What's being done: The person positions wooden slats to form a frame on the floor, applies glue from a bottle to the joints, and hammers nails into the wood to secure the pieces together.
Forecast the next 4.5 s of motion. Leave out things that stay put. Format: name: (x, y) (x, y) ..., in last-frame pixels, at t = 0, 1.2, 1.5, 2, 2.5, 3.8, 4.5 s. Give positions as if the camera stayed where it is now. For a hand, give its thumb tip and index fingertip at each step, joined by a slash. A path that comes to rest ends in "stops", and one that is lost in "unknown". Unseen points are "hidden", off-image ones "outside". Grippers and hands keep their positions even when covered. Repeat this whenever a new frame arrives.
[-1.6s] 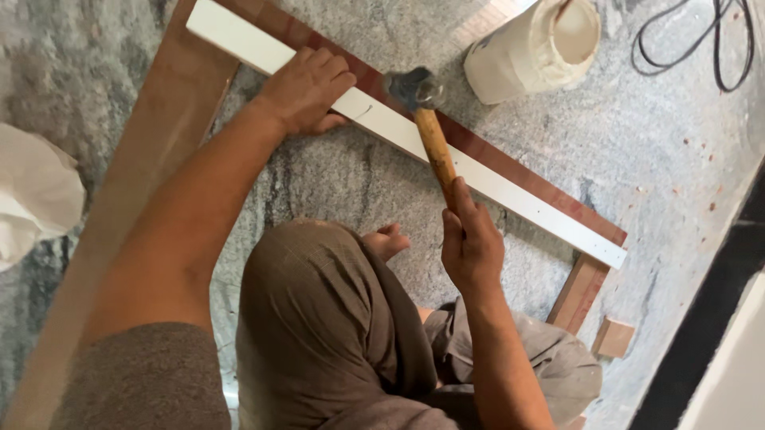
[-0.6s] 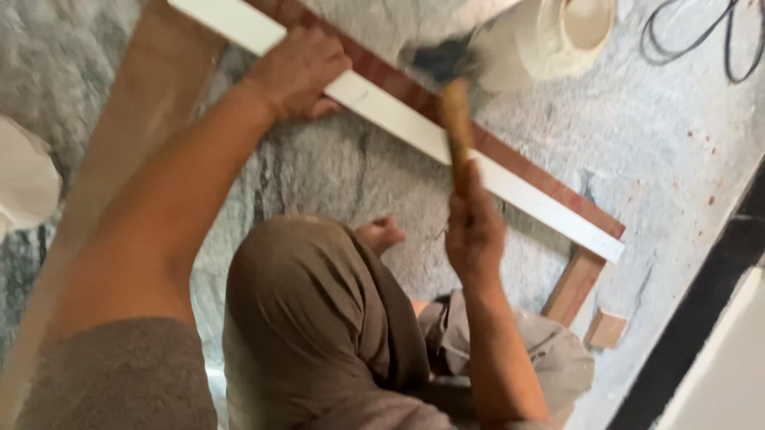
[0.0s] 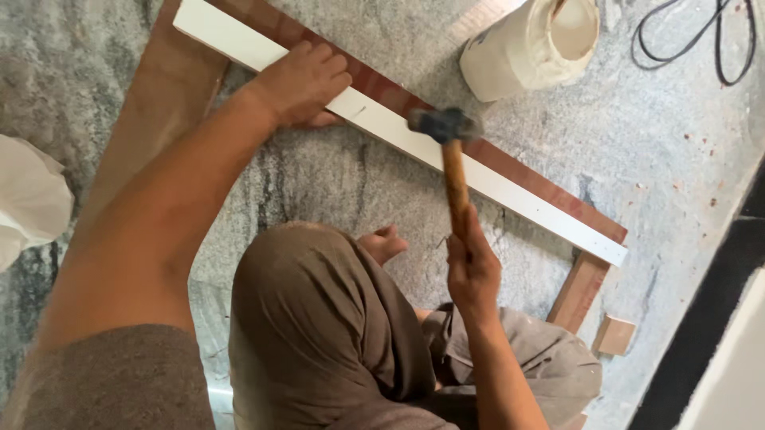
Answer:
ball-peen hammer with wooden handle: (454, 177) (433, 155) (503, 164) (541, 185) (447, 150) (406, 141) (456, 149)
left hand: (341, 119)/(345, 81) (334, 119)/(335, 74) (333, 125)/(329, 83) (336, 122)/(328, 80) (336, 120)/(335, 72) unknown
right hand: (456, 239)/(472, 207) (446, 218)/(461, 187) (462, 216)/(482, 188) (444, 206)/(454, 173) (448, 205)/(460, 174) (429, 199)/(433, 164) (437, 199)/(456, 165)

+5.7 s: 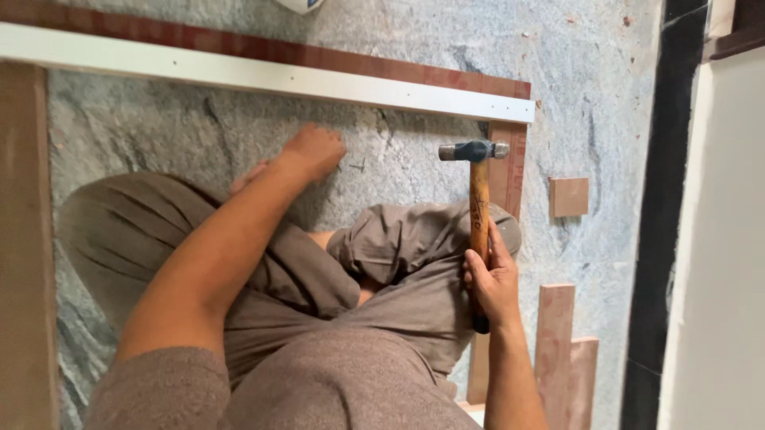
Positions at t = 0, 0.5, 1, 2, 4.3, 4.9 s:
ball-peen hammer with wooden handle: (479, 209) (482, 202) (472, 191) (125, 36) (82, 17) (168, 33)
left hand: (335, 156)/(335, 157) (365, 152)/(361, 153) outside (31, 20)/(26, 23) outside unknown
right hand: (468, 255)/(488, 217) (468, 247)/(486, 215) (466, 234)/(482, 201) (184, 109)/(165, 59) (155, 78)/(115, 28) (217, 103)/(194, 54)

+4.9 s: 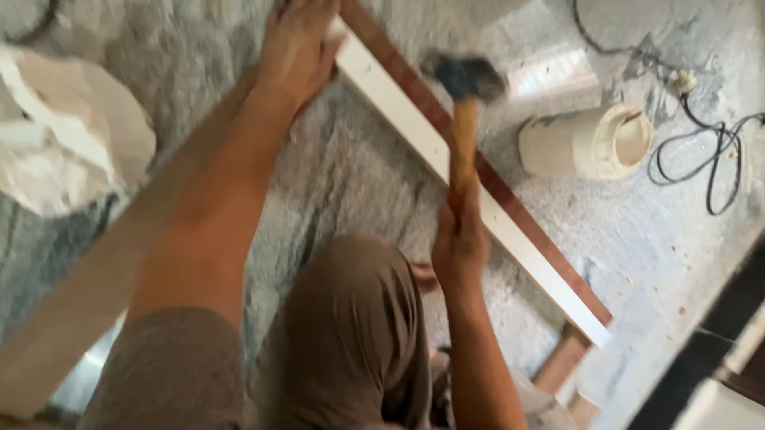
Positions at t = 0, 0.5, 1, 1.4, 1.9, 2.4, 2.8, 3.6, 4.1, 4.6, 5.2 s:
ball-peen hammer with wooden handle: (464, 141) (460, 210) (447, 179) (497, 121) (573, 114) (578, 137) (503, 109) (412, 99) (436, 140) (497, 347) (494, 355)
right hand: (446, 206)/(474, 173) (452, 261)/(472, 233) (440, 236)/(464, 206) (464, 197)/(500, 168) (480, 201)/(524, 179) (476, 200)/(490, 178) (464, 188)/(478, 170) (416, 167)/(434, 126) (434, 206)/(455, 166) (493, 390)/(511, 367) (492, 392)/(515, 380)

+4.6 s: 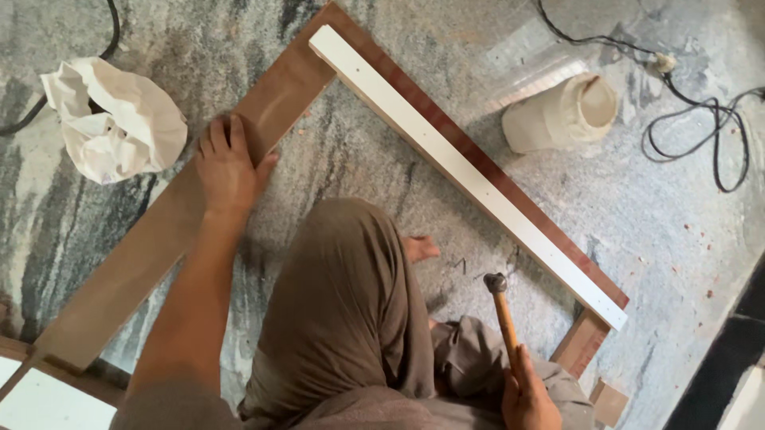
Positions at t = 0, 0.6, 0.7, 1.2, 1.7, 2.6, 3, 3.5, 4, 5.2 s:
ball-peen hammer with wooden handle: (507, 328) (501, 333) (529, 339) (525, 340) (526, 339) (503, 218) (450, 199) (444, 192) (417, 112) (374, 49)
left hand: (277, 158)/(235, 114) (419, 182)/(422, 175) (461, 224)/(461, 220) (470, 263)/(467, 260) (495, 284)/(491, 278) (336, 38)/(330, 39) (321, 19)/(321, 17) (333, 31)/(330, 24) (336, 31)/(333, 27) (347, 49)/(302, 15)
right hand: (506, 372)/(522, 347) (504, 372)/(523, 355) (518, 375)/(549, 369) (515, 374)/(550, 370) (514, 373)/(550, 368) (476, 257)/(482, 244) (442, 246)/(448, 231) (436, 240)/(444, 221) (417, 168)/(429, 148) (392, 108)/(397, 69)

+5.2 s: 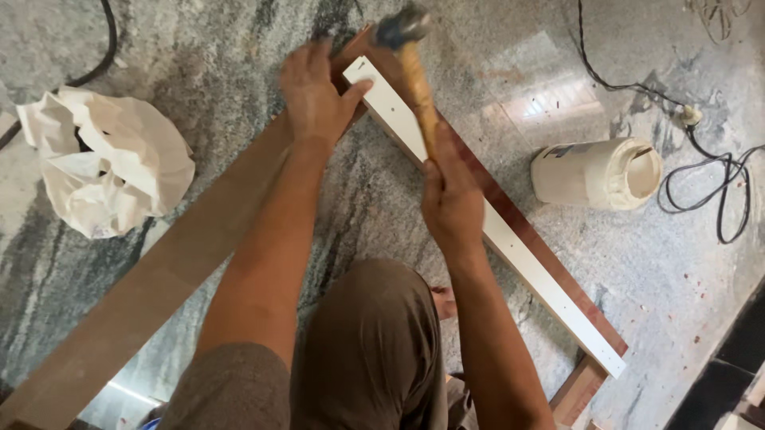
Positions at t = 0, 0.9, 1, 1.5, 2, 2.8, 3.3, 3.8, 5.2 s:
ball-peen hammer with wooden handle: (418, 93) (409, 97) (419, 92) (401, 93) (413, 84) (439, 113) (406, 98) (393, 103) outside
left hand: (377, 77)/(330, 33) (386, 83)/(308, 13) (388, 83)/(308, 9) (387, 89)/(311, 19) (390, 89)/(316, 15) (312, 66)/(283, 12) (307, 71)/(281, 14) (309, 65)/(284, 7) (472, 295)/(466, 288)
right hand: (430, 158)/(443, 120) (423, 168)/(433, 129) (426, 151)/(438, 110) (419, 148)/(433, 114) (421, 148)/(437, 115) (423, 165)/(438, 134) (416, 157)/(420, 128) (411, 154)/(426, 113) outside

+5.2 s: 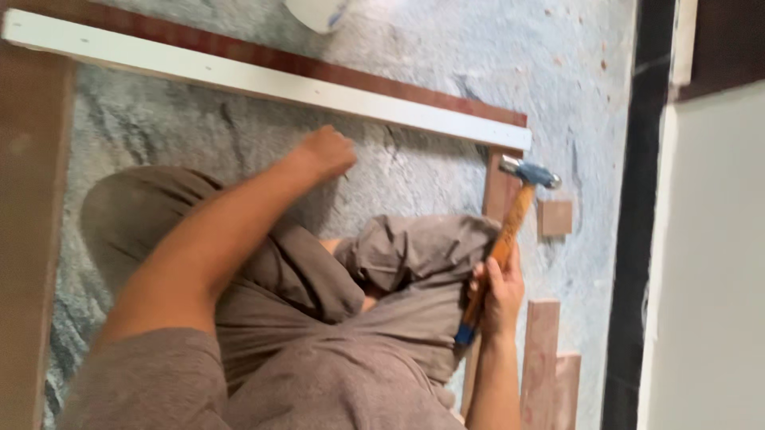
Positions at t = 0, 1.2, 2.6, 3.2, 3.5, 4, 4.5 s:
ball-peen hammer with wooden handle: (512, 229) (492, 212) (209, 75) (183, 62) (145, 55) (104, 33) (110, 28)
left hand: (347, 167)/(341, 166) outside (37, 14)/(31, 16) (45, 17)/outside (41, 12)/outside (53, 16)/outside (49, 10)/outside
right hand: (489, 258)/(502, 235) (476, 244)/(495, 215) (240, 138)/(238, 92) (222, 122)/(213, 74) (197, 112)/(180, 64) (171, 95)/(146, 44) (173, 90)/(143, 43)

